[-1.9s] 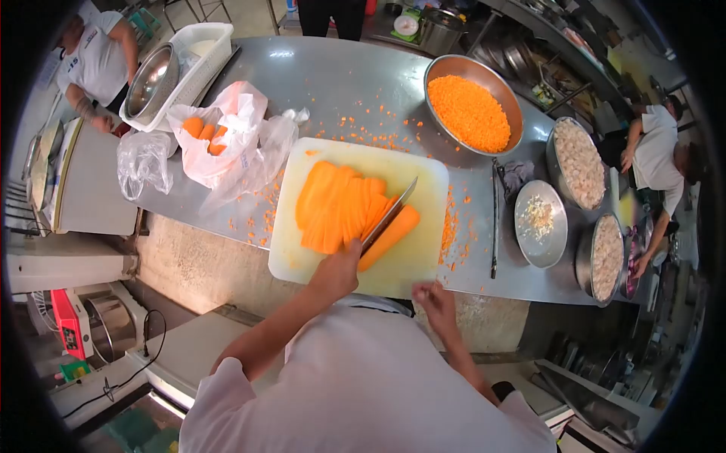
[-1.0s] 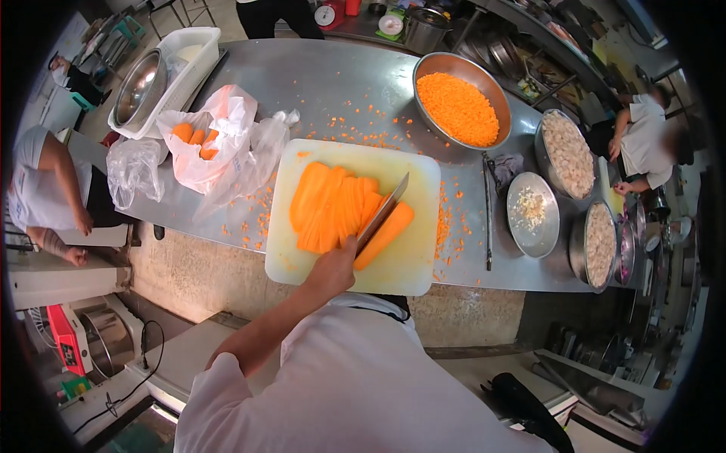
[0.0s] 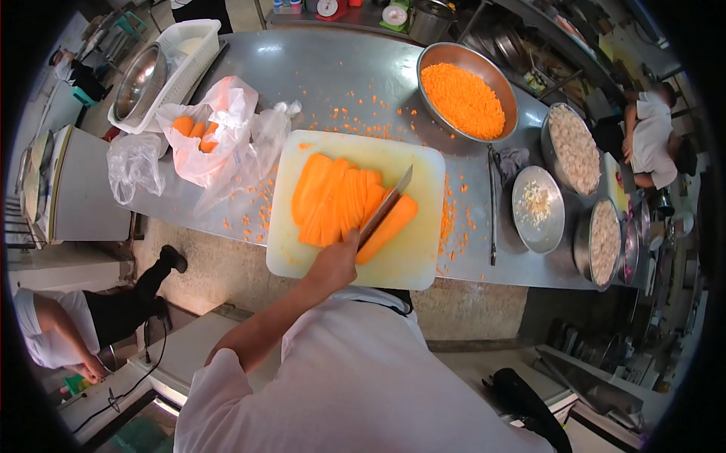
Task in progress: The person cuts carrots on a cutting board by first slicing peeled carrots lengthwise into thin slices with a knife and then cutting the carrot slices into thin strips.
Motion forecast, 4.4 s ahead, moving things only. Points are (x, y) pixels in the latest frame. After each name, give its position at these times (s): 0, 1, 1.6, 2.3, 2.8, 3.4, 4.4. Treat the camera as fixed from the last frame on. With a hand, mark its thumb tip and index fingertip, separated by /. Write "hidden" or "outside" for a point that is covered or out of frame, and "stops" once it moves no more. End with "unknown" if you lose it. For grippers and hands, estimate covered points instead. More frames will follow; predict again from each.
steel cleaver with wooden handle: (385, 208) (385, 210) (388, 216) (394, 206) (392, 207) (408, 192) (410, 195)
left hand: (349, 256)/(349, 244) (345, 257)/(343, 244) (337, 277)/(348, 254) (355, 254)/(360, 238) (351, 259)/(357, 239) (369, 241)/(375, 221) (371, 246)/(378, 228)
right hand: (424, 340)/(425, 342) (406, 210)/(408, 204) (406, 215)/(405, 202) (404, 210)/(402, 199) (404, 212)/(404, 202) stops

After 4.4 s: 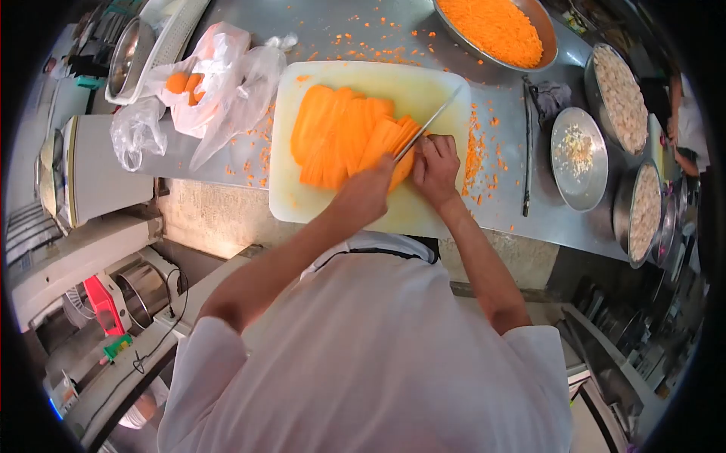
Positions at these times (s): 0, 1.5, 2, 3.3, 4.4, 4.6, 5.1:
steel cleaver with wooden handle: (425, 127) (399, 161) (403, 160) (432, 126) (408, 158) (407, 165) (434, 131)
left hand: (379, 187)/(386, 166) (354, 217)/(360, 196) (345, 237)/(353, 210) (396, 180)/(396, 163) (356, 226)/(359, 209) (352, 235)/(355, 216) (388, 191)/(393, 169)
right hand: (421, 149)/(419, 140) (423, 146)/(423, 140) (425, 149)/(424, 138) (417, 165)/(419, 165) (423, 152)/(424, 149) stops

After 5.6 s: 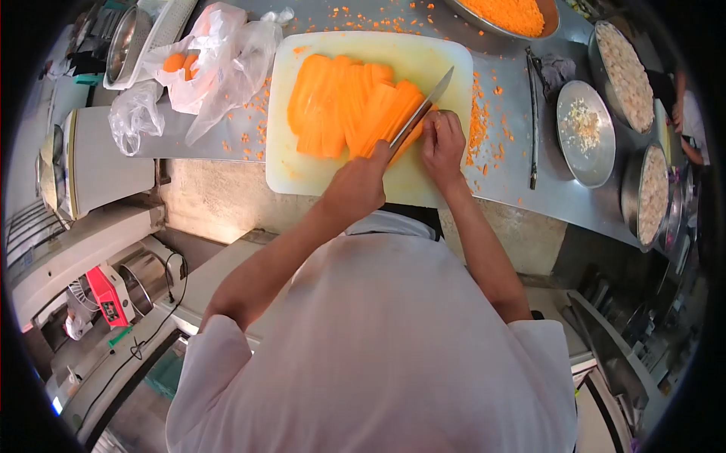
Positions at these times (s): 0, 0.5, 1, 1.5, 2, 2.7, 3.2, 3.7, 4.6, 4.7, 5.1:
steel cleaver with wooden handle: (420, 112) (420, 122) (426, 109) (437, 110) (336, 73) (250, 97) (267, 99) (271, 98) (330, 143) (330, 147) (291, 137)
peeled carrot piece: (410, 138) (411, 138) (414, 132) (424, 127) (428, 118) hidden hidden hidden hidden hidden hidden
left hand: (369, 181)/(376, 156) (357, 195)/(366, 171) (363, 183)/(372, 158) (386, 170)/(393, 148) (297, 141)/(293, 115) (241, 151)/(236, 133) (253, 151)/(251, 134) (258, 151)/(253, 133) (273, 123)/(270, 123) (269, 134)/(269, 131) (235, 159)/(228, 156)
right hand: (427, 121)/(429, 119) (429, 118)/(432, 116) (433, 117)/(434, 116) (439, 117)/(439, 118) (443, 111)/(441, 107) (365, 109)/(375, 76) (362, 111)/(390, 83) (373, 109)/(403, 79) (375, 71)/(386, 71) (382, 59)/(390, 58) (338, 79)/(348, 51)

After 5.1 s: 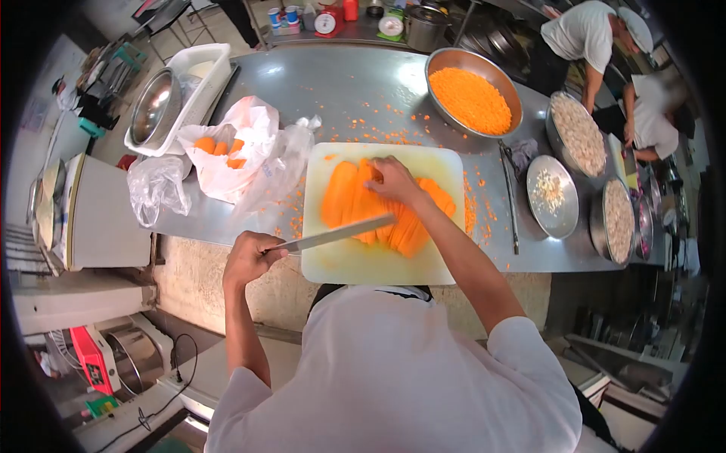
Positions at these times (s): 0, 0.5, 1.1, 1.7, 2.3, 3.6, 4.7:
steel cleaver with wooden handle: (338, 233) (295, 204) (306, 215) (310, 219) (322, 183) (329, 182) (330, 181)
left hand: (287, 249)/(281, 245) (279, 249)/(276, 257) (301, 256)/(297, 261) (309, 271)/(303, 256) (306, 221)/(303, 218) (309, 227)/(307, 219) (311, 214)/(309, 202)
right hand: (365, 185)/(370, 162) (354, 175)/(360, 157) (339, 194)/(340, 166) (344, 197)/(342, 174) (343, 192)/(336, 178) (345, 196)/(337, 181) (344, 189)/(337, 176)

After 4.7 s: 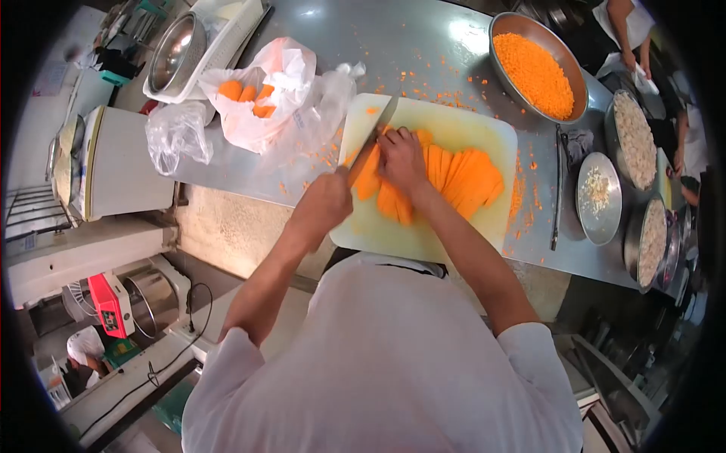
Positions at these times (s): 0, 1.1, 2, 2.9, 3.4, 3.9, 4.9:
steel cleaver with wooden handle: (372, 140) (379, 138) (380, 139) (387, 144) (387, 147) (399, 143) (391, 158)
left hand: (346, 176)/(345, 161) (349, 183)/(349, 175) (351, 195)/(349, 186) (362, 199)/(359, 192) (360, 203)/(359, 198) (369, 189)/(365, 184) (368, 217)/(367, 206)
right hand: (385, 148)/(379, 133) (388, 149)/(383, 135) (390, 153)/(387, 142) (397, 153)/(393, 145) (400, 158)/(396, 148) (406, 150)/(403, 138) (408, 154)/(405, 141)

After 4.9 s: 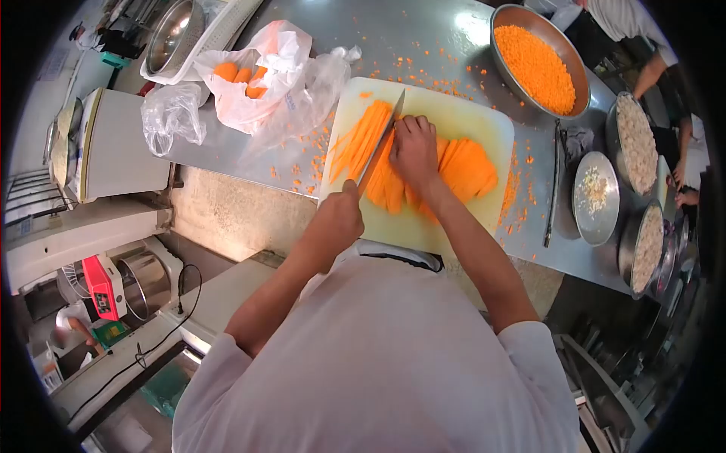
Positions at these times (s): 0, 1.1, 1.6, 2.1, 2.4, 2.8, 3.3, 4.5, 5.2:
steel cleaver with wooden handle: (381, 142) (386, 147) (395, 132) (395, 146) (397, 139) (401, 140) (403, 141) (409, 141) (399, 146)
left hand: (355, 201)/(355, 190) (357, 218)/(356, 202) (373, 201)/(369, 188) (377, 214)/(373, 202) (378, 203)/(375, 192) (381, 205)/(377, 194) (384, 205)/(381, 192) (391, 208)/(387, 196) (386, 197)/(376, 190)
right hand: (400, 139)/(398, 126) (405, 138)/(401, 127) (405, 142)/(402, 130) (406, 139)/(404, 129) (415, 141)/(411, 131) (411, 139)/(407, 126) (414, 140)/(413, 130) (418, 141)/(415, 129) (412, 144)/(421, 103)

